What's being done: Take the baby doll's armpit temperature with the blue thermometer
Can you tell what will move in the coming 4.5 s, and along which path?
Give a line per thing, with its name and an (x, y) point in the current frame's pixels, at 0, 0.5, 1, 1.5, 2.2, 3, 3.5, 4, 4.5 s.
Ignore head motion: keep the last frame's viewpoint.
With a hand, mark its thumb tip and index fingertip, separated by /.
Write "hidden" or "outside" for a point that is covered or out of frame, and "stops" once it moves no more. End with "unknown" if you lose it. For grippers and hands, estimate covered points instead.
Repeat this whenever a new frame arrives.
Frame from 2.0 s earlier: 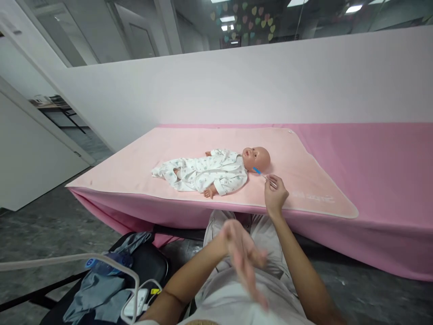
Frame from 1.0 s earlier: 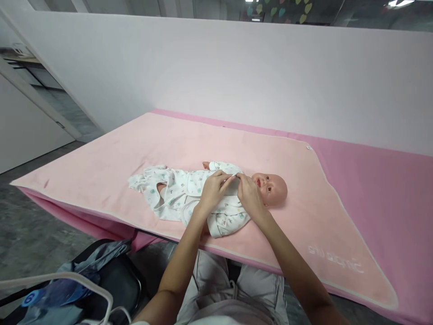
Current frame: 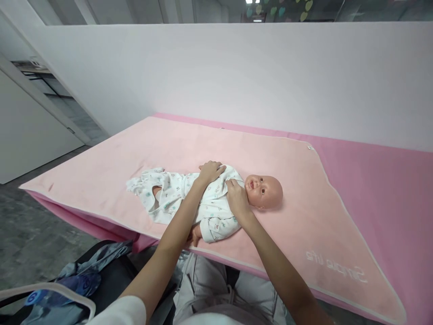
left hand: (225, 166)/(222, 169) (226, 167)/(220, 174) (229, 173)/(222, 168) (227, 172)/(222, 168) (225, 171)/(221, 168) (225, 170)/(221, 167) (235, 198)/(237, 190) (217, 170)/(220, 176) (219, 184)/(222, 181)
right hand: (233, 188)/(226, 187) (242, 200)/(234, 197) (271, 177)/(267, 173) (279, 177)/(260, 182) (285, 180)/(285, 172) (284, 180)/(276, 176) (289, 178)/(284, 175) (233, 181)/(229, 183) (268, 187)/(269, 182)

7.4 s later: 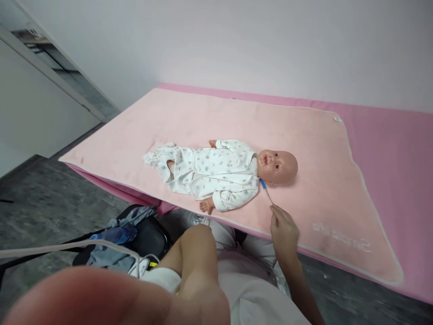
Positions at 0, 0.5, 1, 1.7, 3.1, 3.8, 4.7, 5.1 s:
white patterned baby onesie: (208, 172) (208, 172) (208, 172) (207, 170) (204, 186) (205, 186) (212, 178) (211, 179)
right hand: (278, 216)/(270, 208) (268, 208)/(264, 208) (247, 179)/(244, 178) (251, 174)/(249, 171) (253, 176)/(250, 175) (254, 173)/(250, 171) stops

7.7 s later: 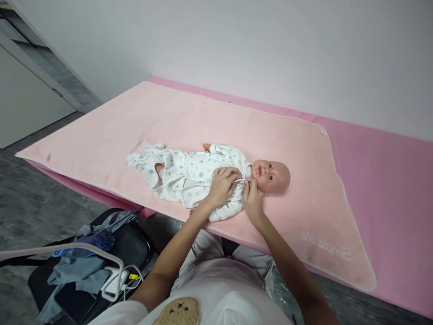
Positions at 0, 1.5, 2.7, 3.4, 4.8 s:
left hand: (240, 180)/(243, 180) (236, 182)/(241, 176) (223, 183)/(225, 179) (224, 183)/(223, 180) (219, 180)/(223, 181)
right hand: (246, 182)/(244, 182) (242, 188)/(242, 177) (231, 179)/(228, 179) (226, 181)/(225, 185) (222, 182)/(222, 179)

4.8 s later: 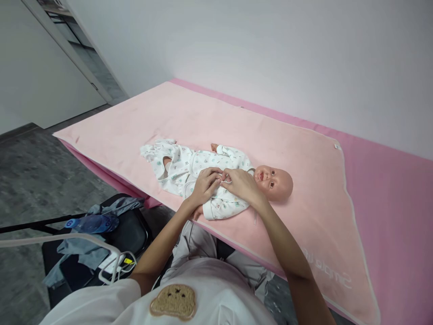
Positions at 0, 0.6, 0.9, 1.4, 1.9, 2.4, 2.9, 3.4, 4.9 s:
blue thermometer: (255, 211) (255, 211) (255, 211) (255, 211) (255, 211) (255, 211) (255, 211) (255, 211) (282, 234)
left hand: (220, 179)/(223, 181) (209, 178)/(213, 176) (209, 184)/(212, 176) (208, 182)/(211, 177) (204, 181)/(209, 179) (202, 180)/(209, 182) (204, 178)/(209, 180) (204, 178)/(207, 175) (201, 191)/(206, 180)
right hand: (223, 182)/(223, 179) (223, 173)/(220, 171) (213, 181)/(216, 181) (217, 178)/(218, 179) (219, 177)/(219, 178) (218, 178)/(218, 179) (219, 178)/(218, 178) (218, 178)/(218, 177) (283, 227)/(283, 229)

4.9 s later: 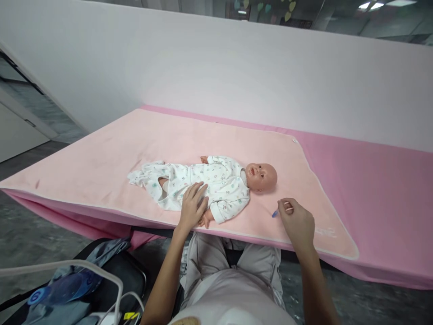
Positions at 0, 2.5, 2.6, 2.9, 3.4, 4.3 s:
blue thermometer: (281, 211) hidden (264, 188) (264, 207) (251, 207) (251, 206)
left hand: (207, 198)/(209, 187) (206, 197)/(208, 187) (207, 197)/(209, 186) (224, 188)/(225, 180) (237, 180)/(240, 179) (234, 179)/(236, 180)

